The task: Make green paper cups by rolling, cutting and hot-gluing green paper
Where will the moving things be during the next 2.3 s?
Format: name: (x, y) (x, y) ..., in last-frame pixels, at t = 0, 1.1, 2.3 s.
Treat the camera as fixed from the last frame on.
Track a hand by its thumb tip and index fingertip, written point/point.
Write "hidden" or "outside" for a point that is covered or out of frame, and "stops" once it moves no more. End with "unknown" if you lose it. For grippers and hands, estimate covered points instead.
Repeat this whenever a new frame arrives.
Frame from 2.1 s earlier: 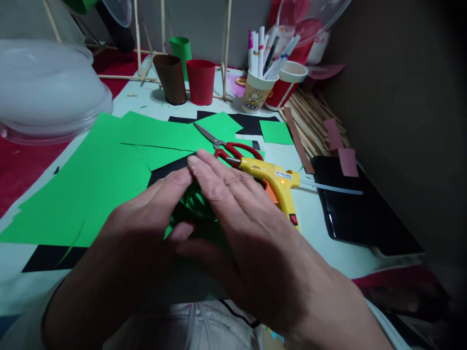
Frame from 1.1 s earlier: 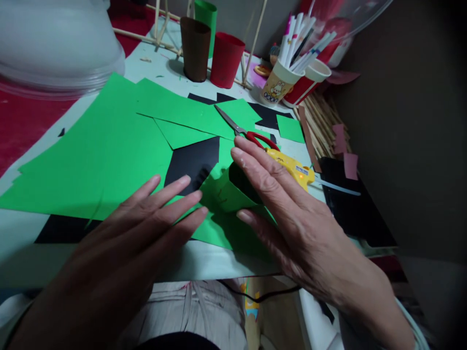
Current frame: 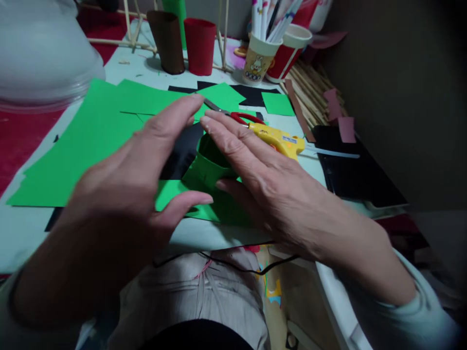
green paper tube: (208, 167) (199, 149) hidden
left hand: (213, 189)/(194, 97) (191, 178)/(184, 171) unknown
right hand: (228, 178)/(190, 127) (300, 156)/(291, 116) unknown

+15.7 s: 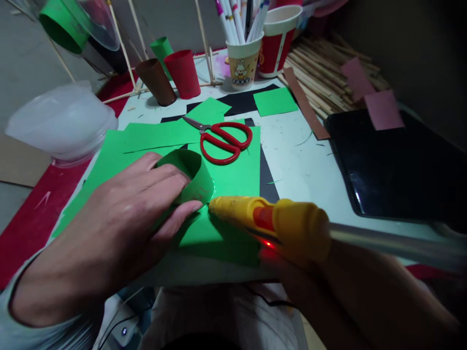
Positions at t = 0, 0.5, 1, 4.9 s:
yellow hot glue gun: hidden (277, 192) (265, 173) (268, 235)
left hand: (204, 206)/(180, 215) (197, 208)/(188, 200) (194, 208)/(193, 202) (183, 206)/(170, 222)

